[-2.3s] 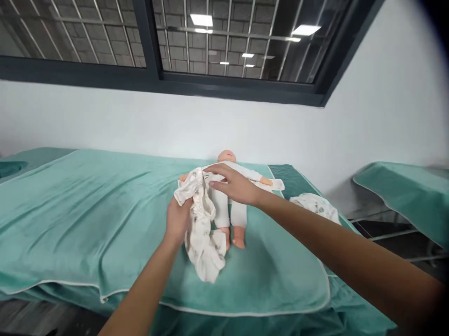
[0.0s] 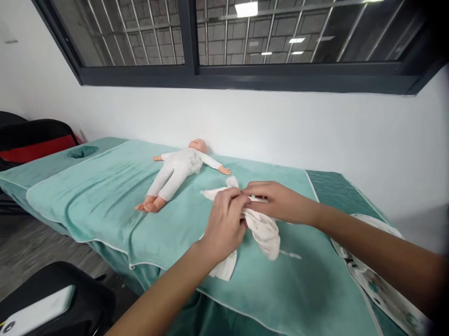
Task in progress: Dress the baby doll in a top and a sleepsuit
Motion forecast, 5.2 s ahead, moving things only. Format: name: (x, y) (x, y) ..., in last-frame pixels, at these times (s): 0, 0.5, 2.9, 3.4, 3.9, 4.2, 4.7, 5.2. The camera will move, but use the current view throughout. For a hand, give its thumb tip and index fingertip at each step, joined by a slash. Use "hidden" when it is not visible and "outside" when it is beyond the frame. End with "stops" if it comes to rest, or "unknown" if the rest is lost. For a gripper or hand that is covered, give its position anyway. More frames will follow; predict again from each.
cream sleepsuit with green print: (254, 222) (233, 228) (90, 281) stops
white long-sleeved baby top with teal print: (371, 245) (371, 245) (371, 245) (371, 245) (371, 245) (364, 235) (272, 216) (277, 209)
white baby pants with teal print: (404, 268) (404, 268) (404, 268) (404, 268) (404, 268) (410, 266) (296, 240) (292, 226)
left hand: (243, 213)/(252, 198) (208, 211)/(204, 202) (176, 253)/(178, 244) unknown
right hand: (247, 201)/(243, 208) (248, 244)/(243, 227) unknown

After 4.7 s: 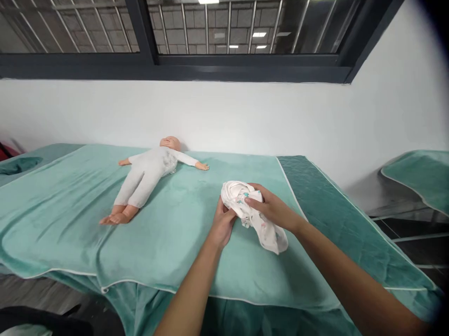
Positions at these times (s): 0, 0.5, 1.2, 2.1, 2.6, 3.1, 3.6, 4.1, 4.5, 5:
white long-sleeved baby top with teal print: (246, 205) (253, 199) (247, 211) (241, 216) (242, 212) (244, 211) (244, 211) (244, 209) (235, 218) (246, 189)
white baby pants with teal print: (265, 224) (267, 212) (276, 204) (262, 211) (307, 224) (343, 235) (333, 236) (368, 238) (352, 236) (352, 236)
left hand: (240, 205)/(233, 189) (227, 198)/(234, 192) (223, 198)/(226, 195) unknown
right hand: (248, 197)/(244, 187) (259, 190)/(253, 184) (300, 179)/(296, 178) (273, 213)/(276, 210) unknown

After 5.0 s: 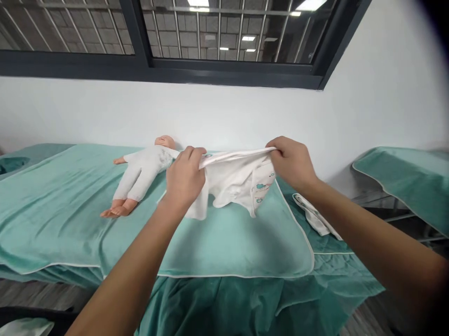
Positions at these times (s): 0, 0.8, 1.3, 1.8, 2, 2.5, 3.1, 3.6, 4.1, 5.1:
white long-sleeved baby top with teal print: (235, 177) (233, 202) (228, 202) (228, 192) (228, 189) (227, 192) (227, 192) (225, 191) (221, 193) (222, 194)
left hand: (197, 165)/(206, 155) (198, 179)/(191, 174) (214, 186)/(215, 181) (219, 173)/(214, 166) (220, 170)/(213, 163) (220, 173)/(215, 168) (221, 173)/(214, 169) (215, 174)/(218, 171) (175, 184)/(178, 179) (175, 177)/(174, 176)
right hand: (277, 153)/(264, 152) (272, 175)/(266, 171) (240, 187)/(239, 181) (238, 175)/(242, 166) (237, 173)/(242, 161) (231, 176)/(240, 170) (232, 175)/(240, 170) (232, 176)/(229, 175) (231, 177)/(228, 176) (209, 175)/(206, 172)

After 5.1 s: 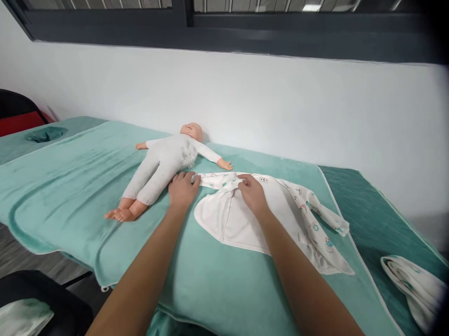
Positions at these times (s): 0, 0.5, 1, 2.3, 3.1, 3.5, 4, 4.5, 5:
white long-sleeved baby top with teal print: (256, 217) (263, 216) (267, 220) (271, 216) (272, 217) (274, 217) (274, 217) (273, 216) (279, 221)
left hand: (198, 178)/(196, 175) (192, 176)/(195, 167) (239, 217)/(236, 218) (234, 229)/(238, 226) (250, 232)/(255, 229) (248, 230)/(252, 226) (248, 230)/(253, 227) (248, 230)/(253, 226) (256, 227)/(260, 223)
right hand: (242, 185)/(237, 179) (256, 186)/(253, 184) (259, 186)/(256, 182) (231, 191)/(229, 181) (325, 215)/(320, 206) (357, 205)/(356, 197) (362, 206)/(366, 199) (334, 207)/(327, 200) (316, 214)/(311, 213)

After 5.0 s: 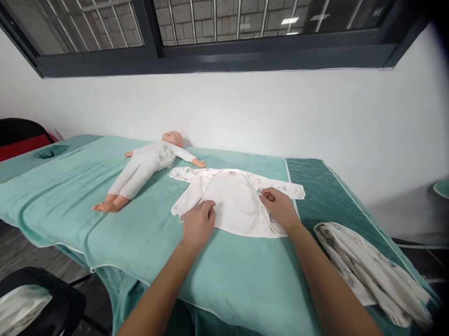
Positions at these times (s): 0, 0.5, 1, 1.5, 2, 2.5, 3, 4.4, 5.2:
left hand: (210, 209)/(216, 206) (258, 181)/(252, 177) (257, 178)/(254, 181) (248, 171)/(250, 175) (259, 186)/(265, 177) (257, 182)/(261, 177) (250, 180)/(252, 175) (249, 183)/(256, 175) (253, 181)/(260, 178)
right hand: (261, 196)/(260, 195) (261, 192)/(263, 194) (261, 198)/(261, 196) (260, 195)/(258, 198) (260, 196)/(264, 201) (270, 192)/(272, 195) (277, 197)/(275, 192) (261, 195)/(255, 194) (248, 208)/(250, 191)

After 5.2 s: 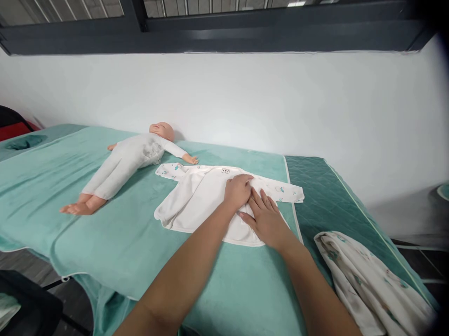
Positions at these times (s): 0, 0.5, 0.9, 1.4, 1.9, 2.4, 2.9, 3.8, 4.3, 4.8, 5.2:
baby doll with white cloth body: (134, 155) (134, 155) (134, 155) (134, 155) (134, 155) (134, 155) (134, 155) (134, 155) (126, 154) (203, 183) (221, 187)
white long-sleeved baby top with teal print: (216, 203) (220, 206) (218, 205) (219, 205) (218, 205) (218, 206) (217, 208) (192, 203) stops
left hand: (248, 182)/(256, 179) (205, 177)/(210, 171) (202, 173)/(201, 172) (204, 167)/(203, 166) (204, 175)/(207, 170) (205, 191)/(205, 179) (203, 192)/(205, 182) (108, 160)/(109, 152) (110, 153)/(129, 164) (193, 187)/(204, 185) (197, 190)/(205, 195)

